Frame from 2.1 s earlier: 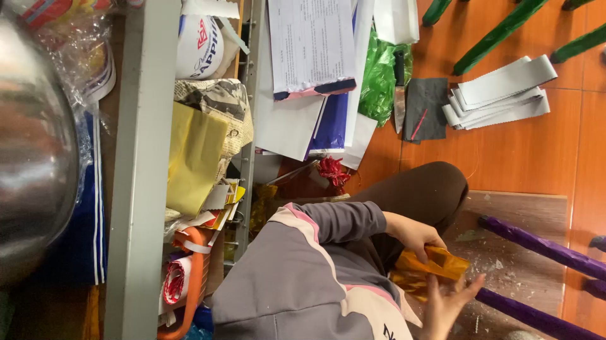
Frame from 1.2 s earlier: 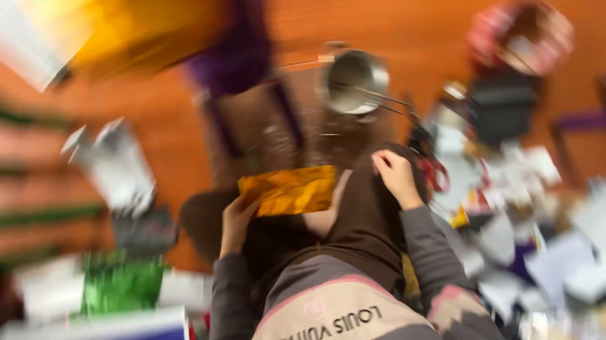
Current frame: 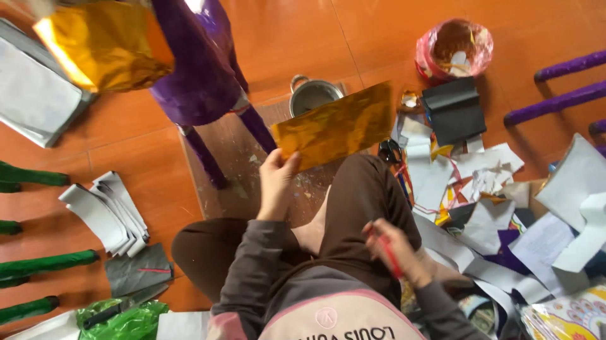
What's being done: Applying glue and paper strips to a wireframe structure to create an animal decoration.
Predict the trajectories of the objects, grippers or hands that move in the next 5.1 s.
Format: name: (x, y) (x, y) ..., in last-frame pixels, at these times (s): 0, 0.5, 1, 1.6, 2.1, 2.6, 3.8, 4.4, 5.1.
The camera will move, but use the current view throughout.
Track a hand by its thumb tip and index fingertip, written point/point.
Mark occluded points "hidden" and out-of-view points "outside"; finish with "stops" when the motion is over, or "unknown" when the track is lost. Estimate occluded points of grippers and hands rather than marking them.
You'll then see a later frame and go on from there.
gold foil sheet: (333, 127) (382, 141) (378, 136) (368, 128) stops
small white-backed gold foil piece: hidden hidden hidden (345, 148) (247, 242) (245, 239) (256, 222) (256, 221) (237, 210)
red-handled scissors: (386, 249) (366, 200) (371, 174) (367, 158) (390, 164) stops
glue applicator stick: hidden hidden hidden hidden (314, 136) (299, 154) (288, 213) (290, 199) (294, 228)
left hand: (297, 154)/(296, 153) (358, 151)/(357, 141) (373, 135)/(372, 129) (335, 160)/(341, 156) (243, 258)/(246, 248) (244, 248)/(243, 232) (253, 217)/(253, 196) (243, 211)/(253, 196) (214, 205)/(222, 185)
right hand: (375, 230)/(367, 231) (359, 200)/(355, 189) (374, 167)/(367, 170) (372, 157)/(377, 149) (323, 145)/(322, 145) (308, 174)/(306, 170) (311, 239)/(307, 230) (317, 223)/(318, 217) (316, 244)/(315, 240)

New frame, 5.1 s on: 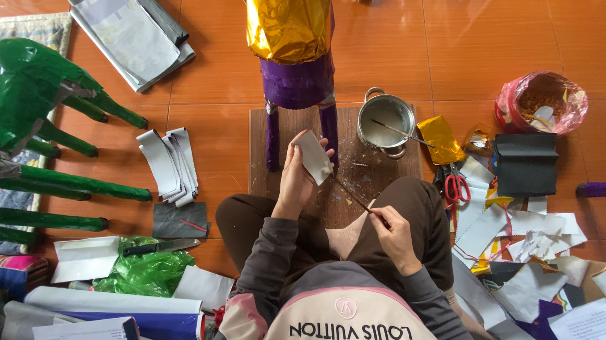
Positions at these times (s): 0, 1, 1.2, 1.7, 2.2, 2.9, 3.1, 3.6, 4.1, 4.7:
small white-backed gold foil piece: (313, 157) (306, 149) (311, 149) (314, 151) (317, 151) (303, 101) (305, 102) (312, 106) (315, 104) (312, 81)
glue applicator stick: (353, 195) (355, 193) (346, 197) (357, 177) (409, 145) stops
left hand: (296, 145)/(307, 131) (286, 143)/(293, 127) (291, 144)/(299, 128) (294, 145)/(302, 130) (298, 135)/(314, 124) (243, 36)/(299, 29) (227, 17)/(285, 0) outside (255, 0)/outside outside
right hand: (371, 217)/(370, 212) (368, 217)/(372, 213) (359, 217)/(362, 212) (372, 200)/(373, 195) (362, 140)/(358, 132) (310, 106)/(300, 97) (313, 105)/(305, 93) (326, 103)/(317, 96) (304, 110)/(326, 95) (301, 79)/(335, 69)

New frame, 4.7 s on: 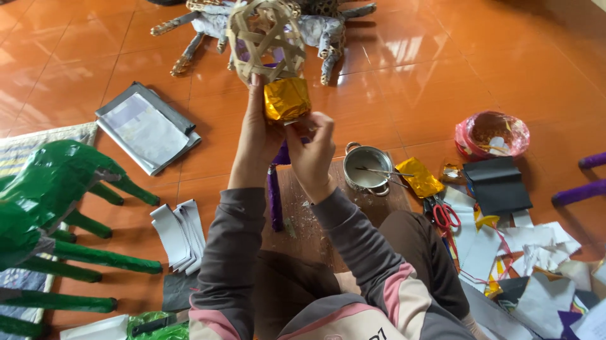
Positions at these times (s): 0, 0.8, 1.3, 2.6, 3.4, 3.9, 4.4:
left hand: (251, 79)/(276, 71) (254, 81)/(280, 76) (252, 82)/(277, 76) (249, 83)/(275, 78) (230, 96)/(265, 81) (229, 91)/(274, 76) (226, 133)/(246, 130)
right hand: (288, 124)/(309, 113) (289, 105)/(314, 73) (279, 103)/(313, 66) (278, 133)/(276, 126) (297, 19)/(297, 31) unknown

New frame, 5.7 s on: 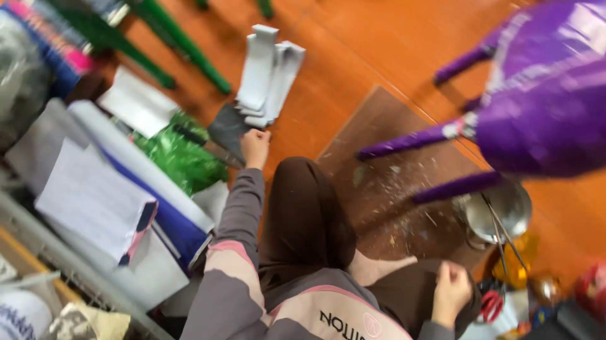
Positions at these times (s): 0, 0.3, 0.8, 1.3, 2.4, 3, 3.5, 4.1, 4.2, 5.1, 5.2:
red-handled scissors: (492, 302) (492, 302) (492, 302) (492, 302) (492, 302) (492, 302) (494, 296) (480, 320) outside outside outside
white-backed purple paper strip: (256, 71) (248, 76) (250, 75) (248, 80) (416, 253) (413, 249) (360, 227) (406, 233) (416, 235) (402, 268) (397, 280)
left hand: (272, 131)/(267, 136) (242, 118)/(239, 108) (252, 110)/(247, 114) (237, 91)/(235, 93) (401, 240)/(412, 211) (414, 241)/(424, 226) (365, 192)/(374, 177) (389, 225)/(393, 219) (402, 231)/(409, 220) (396, 260)/(415, 239) (398, 269)/(419, 250)
right hand: (444, 259)/(445, 260) (439, 264)/(437, 269) (427, 265)/(425, 270) (432, 254)/(429, 257) (425, 249)/(426, 238) (408, 252)/(439, 235) (482, 293)/(494, 292) (476, 317)/(471, 307) (466, 333)/(457, 323) outside/(397, 338) outside/(399, 338)

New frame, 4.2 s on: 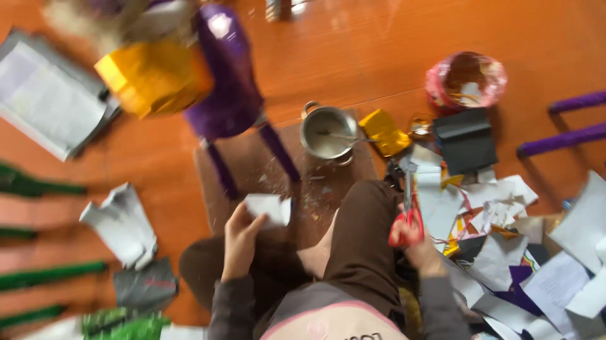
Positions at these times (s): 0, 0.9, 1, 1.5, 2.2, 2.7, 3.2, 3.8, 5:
red-handled scissors: (408, 215) (315, 294) (311, 292) (314, 252) (289, 282) (311, 271) (316, 258) (383, 169) (399, 172)
white-backed purple paper strip: (266, 210) (264, 242) (268, 252) (271, 238) (262, 234) (251, 253) (271, 241) (258, 262) (315, 222)
left hand: (265, 215)/(262, 204) (261, 242)/(258, 216) (268, 246)/(268, 219) (270, 242)/(270, 218) (248, 211)/(269, 205) (237, 214)/(252, 218) (277, 231)/(282, 237) (259, 238)/(271, 234) (295, 235)/(295, 228)
right hand: (400, 218)/(394, 217) (337, 295)/(311, 291) (338, 289)/(305, 292) (308, 258)/(305, 254) (296, 277)/(284, 271) (319, 283)/(301, 272) (330, 249)/(316, 263) (384, 175)/(389, 168) (358, 174)/(356, 165)

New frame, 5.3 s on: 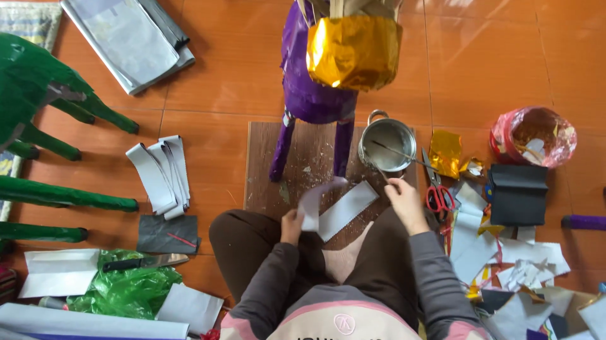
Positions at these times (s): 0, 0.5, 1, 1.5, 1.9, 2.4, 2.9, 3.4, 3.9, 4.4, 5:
glue applicator stick: (381, 173) (370, 204) (316, 179) (319, 179) (326, 195) (331, 179) (333, 237) (380, 199) (406, 191) (448, 177) hidden
white-backed purple paper strip: (314, 200) (307, 188) (313, 193) (312, 195) (312, 195) (314, 194) (317, 183) (314, 189) (320, 199) (323, 145) (376, 5)
left hand: (305, 210)/(307, 209) (306, 203)/(310, 205) (313, 213)/(316, 211) (310, 217)/(314, 214) (310, 217)/(312, 214) (313, 213)/(316, 212) (312, 204)/(318, 206) (311, 208)/(316, 208) (314, 205)/(321, 189) (319, 166)/(332, 146) outside
right hand: (387, 187)/(387, 181) (377, 221)/(368, 218) (336, 199)/(329, 188) (334, 196)/(331, 186) (343, 199)/(339, 191) (343, 199)/(339, 190) (347, 249)/(343, 243) (389, 227)/(386, 221) (350, 187)/(337, 191) (371, 127)/(335, 106) outside

